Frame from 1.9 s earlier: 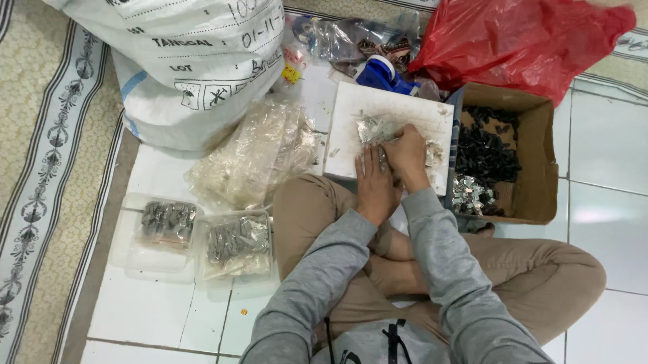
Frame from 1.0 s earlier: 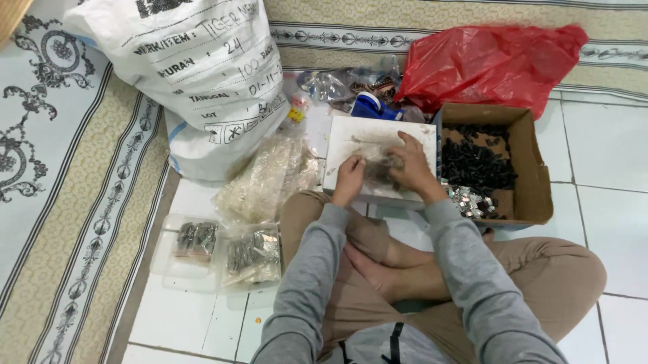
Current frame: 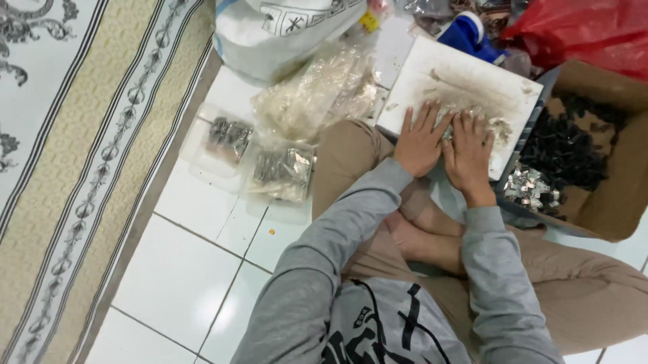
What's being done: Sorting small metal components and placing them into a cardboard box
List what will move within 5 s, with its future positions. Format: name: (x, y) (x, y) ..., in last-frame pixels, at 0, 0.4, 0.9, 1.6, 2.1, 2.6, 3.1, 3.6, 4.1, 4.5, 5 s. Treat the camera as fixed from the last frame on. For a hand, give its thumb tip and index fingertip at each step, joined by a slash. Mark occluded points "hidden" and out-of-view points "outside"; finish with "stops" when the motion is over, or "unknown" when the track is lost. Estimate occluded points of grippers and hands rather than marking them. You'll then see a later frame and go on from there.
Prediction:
clear packet of metal clips: (453, 126) (455, 124) (344, 143) (296, 174) stops
left hand: (442, 143)/(452, 112) (432, 127)/(430, 116) (325, 159)/(309, 136) (312, 191)/(294, 171) (537, 207)/(548, 199) (527, 175)/(528, 174) (516, 175)/(517, 177) (541, 169)/(552, 159) (559, 159)/(559, 172) (550, 175)/(552, 170) (557, 171)/(555, 169)
right hand: (445, 140)/(457, 114) (454, 133)/(465, 131) (354, 138)/(354, 135) (345, 216)/(348, 184) (541, 206)/(550, 189) (544, 204)/(549, 185) (548, 194)/(544, 178) (528, 194)/(523, 193) (570, 183)/(571, 176) stops

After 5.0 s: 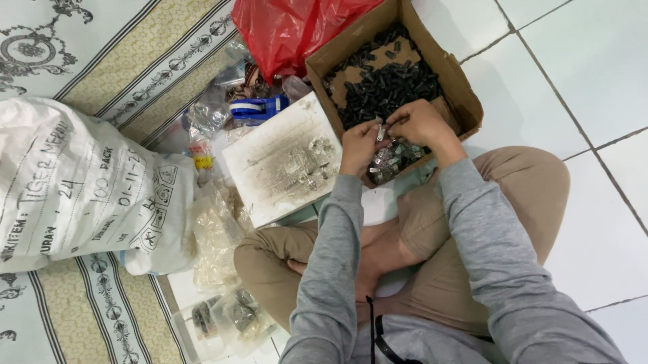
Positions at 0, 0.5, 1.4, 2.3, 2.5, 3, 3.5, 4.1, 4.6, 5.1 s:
small bunch of silver clips: (382, 131) (383, 128) (386, 127) (294, 165) stops
left hand: (378, 125)/(380, 121) (379, 127)/(381, 120) (391, 131)/(386, 122) (299, 164)/(295, 155) (290, 169)/(287, 160) (297, 177)/(291, 167) (360, 162)/(365, 154) (361, 139)/(363, 132) (363, 138)/(366, 128) (375, 145)/(376, 129)
right hand: (389, 132)/(386, 124) (392, 125)/(389, 117) (390, 129)/(392, 115) (389, 146)/(383, 136) (382, 161)/(376, 152) (383, 153)/(379, 135) (378, 157)/(367, 138) (379, 142)/(377, 138) (382, 138)/(380, 132) (374, 138)/(376, 134)

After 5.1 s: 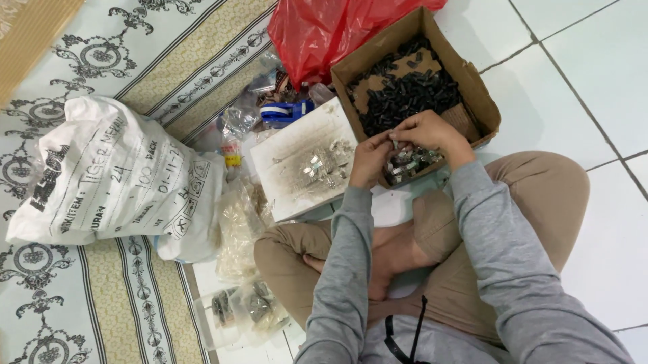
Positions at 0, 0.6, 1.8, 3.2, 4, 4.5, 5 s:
small bunch of silver clips: (391, 135) (394, 134) (307, 165) (309, 165) (309, 165) hidden hidden
small bunch of silver clips: hidden hidden hidden (385, 125) (370, 141) (310, 160) hidden
left hand: (392, 144)/(395, 130) (389, 136)/(390, 130) (306, 171)/(298, 160) (377, 144)/(376, 135) (362, 141)/(367, 133) (310, 170)/(304, 145) (388, 157)/(388, 150)
right hand: (391, 137)/(393, 134) (401, 135)/(396, 129) (391, 154)/(388, 139) (392, 125)/(390, 124) (380, 136)/(362, 124) (395, 139)/(395, 129) (401, 143)/(397, 134)

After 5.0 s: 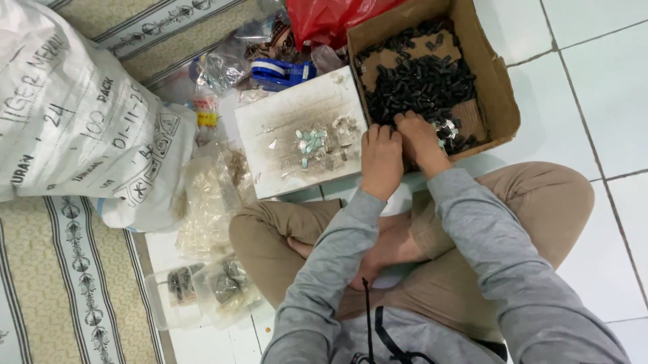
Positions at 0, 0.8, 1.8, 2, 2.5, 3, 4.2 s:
small bunch of silver clips: hidden (402, 126) (393, 123) (351, 130) (303, 138) hidden hidden
left hand: (394, 147)/(396, 140) (394, 125)/(399, 121) (396, 125)/(393, 116) (357, 133)/(356, 125) (301, 140)/(298, 130) (336, 146)/(337, 139) (311, 141)/(305, 136)
right hand: (402, 132)/(398, 122) (419, 129)/(411, 123) (404, 123)/(404, 116) (428, 137)/(435, 135) (433, 146)/(437, 146) (411, 149)/(414, 144) (402, 149)/(400, 130)

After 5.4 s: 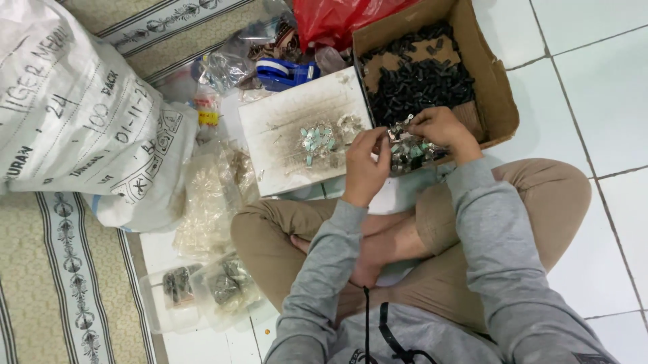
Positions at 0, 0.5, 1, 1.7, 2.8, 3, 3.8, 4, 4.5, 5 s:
small bunch of silver clips: (401, 125) (394, 125) (308, 141) hidden hidden hidden hidden hidden hidden hidden
left hand: (385, 139)/(387, 130) (394, 131)/(392, 123) (312, 144)/(307, 133) (331, 150)/(330, 130) (408, 135)/(410, 135) (420, 138)/(422, 132) (424, 130)/(419, 126) (420, 131)/(418, 126) (419, 126)/(419, 124) (415, 126)/(420, 123)
right hand: (412, 128)/(412, 123) (397, 125)/(396, 117) (353, 141)/(349, 123) (409, 116)/(407, 109) (423, 137)/(418, 127) (427, 135)/(426, 133) (426, 127)/(426, 127) (428, 130)/(425, 127) (432, 127)/(430, 125) (434, 121)/(430, 120)

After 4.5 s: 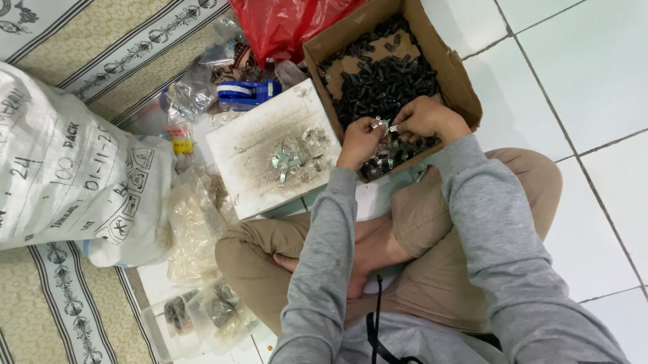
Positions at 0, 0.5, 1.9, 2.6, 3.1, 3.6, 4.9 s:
small bunch of silver clips: (385, 125) (387, 126) (284, 153) hidden hidden hidden hidden
pile of silver metal clips: (286, 159) (286, 159) (286, 159) (280, 165) (277, 169) (270, 169) (266, 178)
small empty clear plastic bag: hidden hidden hidden hidden hidden (220, 189) (239, 219)
left hand: (386, 129)/(386, 126) (381, 130)/(387, 125) (285, 153)/(283, 145) (285, 190)/(262, 156) (281, 176)/(271, 157) (230, 206)/(225, 199) (222, 226)/(225, 225)
right hand: (397, 129)/(396, 127) (397, 124)/(394, 122) (376, 111)/(373, 102) (312, 173)/(304, 146) (291, 172)/(279, 153) (293, 172)/(278, 154) (277, 202)/(274, 187)

